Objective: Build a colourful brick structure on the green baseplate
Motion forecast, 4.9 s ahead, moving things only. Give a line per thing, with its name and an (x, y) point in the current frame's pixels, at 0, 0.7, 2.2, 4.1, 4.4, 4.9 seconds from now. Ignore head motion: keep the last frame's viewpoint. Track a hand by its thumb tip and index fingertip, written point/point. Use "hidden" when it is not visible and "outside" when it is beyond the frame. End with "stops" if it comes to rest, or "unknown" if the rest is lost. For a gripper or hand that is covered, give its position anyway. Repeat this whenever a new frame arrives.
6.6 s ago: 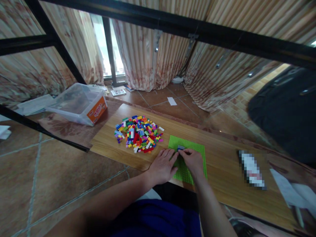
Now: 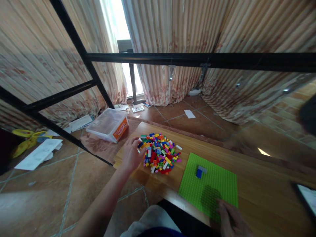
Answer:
dark green brick: hidden hidden hidden (145, 137) (170, 160) (193, 209)
dark grey brick: hidden hidden hidden (143, 136) (167, 159) (191, 208)
left hand: (145, 148)/(143, 144) (176, 167)/(179, 159) (168, 143)/(170, 140) (144, 139)/(147, 137) (168, 163)/(169, 160) (194, 203)/(197, 214)
right hand: (219, 206)/(218, 203) (212, 206)/(211, 199) (209, 203)/(208, 197) (210, 204)/(209, 198) (204, 193)/(203, 186) (194, 212)/(191, 204)

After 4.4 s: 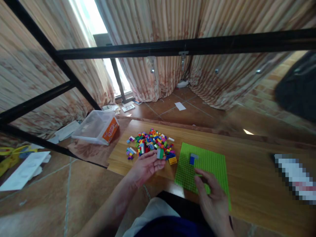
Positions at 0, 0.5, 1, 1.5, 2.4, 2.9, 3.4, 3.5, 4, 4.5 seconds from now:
dark green brick: (161, 154) (190, 195) (198, 211) (208, 203) (235, 192) (238, 186) (234, 183) stops
dark grey brick: (159, 153) (186, 195) (194, 209) (170, 171) (168, 165) (167, 162) stops
left hand: (159, 157)/(161, 154) (188, 189)/(192, 198) (198, 207)/(196, 214) (175, 177)/(177, 171) (171, 170)/(175, 167) (175, 176)/(176, 178) (175, 177)/(177, 175) (175, 177)/(177, 174) (175, 177)/(177, 174) (174, 176)/(176, 171)
right hand: (196, 179)/(195, 172) (189, 198)/(186, 191) (193, 213)/(188, 207) (206, 204)/(199, 198) (231, 196)/(230, 187) (236, 188)/(234, 181) (230, 185)/(231, 180) (229, 186)/(231, 180) (229, 185)/(232, 180) (233, 182)/(229, 177)

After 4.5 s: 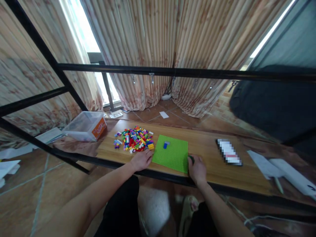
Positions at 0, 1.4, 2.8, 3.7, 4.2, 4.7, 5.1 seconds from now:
dark green brick: (190, 156) (176, 141) (178, 142) stops
left hand: (151, 158)/(153, 155) (167, 147)/(169, 138) (167, 146)/(169, 139) (151, 129)/(154, 126) (134, 123)/(135, 121) (140, 127)/(142, 126) (139, 131)/(143, 128)
right hand: (190, 157)/(189, 156) (178, 142)/(175, 139) (181, 143)/(179, 142) (156, 145)/(156, 142) (152, 144)/(152, 141) (155, 144)/(156, 141) (155, 145)/(154, 142)

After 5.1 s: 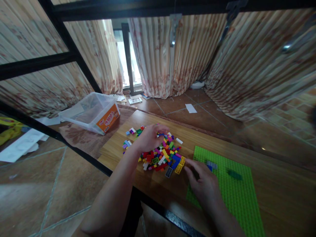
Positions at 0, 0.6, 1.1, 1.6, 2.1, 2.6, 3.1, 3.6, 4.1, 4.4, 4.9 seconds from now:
small orange brick: hidden (165, 144) (195, 152) (234, 160) (225, 167) stops
left hand: (162, 136)/(170, 133) (165, 147)/(174, 146) (193, 151)/(194, 152) (206, 159)/(206, 160) (208, 171)/(213, 161) (207, 171)/(211, 160) (206, 172)/(212, 162) (208, 176)/(214, 164) (208, 177)/(217, 164) stops
right hand: (186, 168)/(184, 161) (191, 167)/(186, 163) (198, 164)/(197, 155) (229, 163)/(225, 158) (222, 167)/(221, 165) (222, 167)/(220, 165) (220, 167)/(218, 164) (220, 167)/(217, 165) (222, 167)/(217, 165) (223, 167)/(217, 164) (224, 169)/(224, 160)

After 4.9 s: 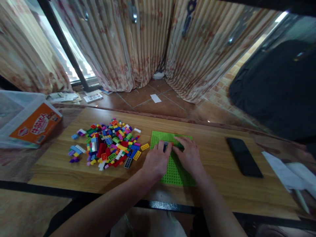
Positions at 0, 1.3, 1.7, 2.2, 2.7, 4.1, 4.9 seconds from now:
left hand: (162, 156)/(170, 144) (163, 158)/(173, 145) (165, 156)/(174, 144) (166, 155)/(174, 146) (166, 156)/(173, 145) (159, 145)/(164, 131) (139, 136)/(145, 129)
right hand: (174, 146)/(174, 139) (178, 147)/(175, 144) (178, 146)/(176, 144) (177, 146)/(176, 144) (177, 146)/(175, 143) (181, 140)/(180, 141) (147, 151)/(141, 148)

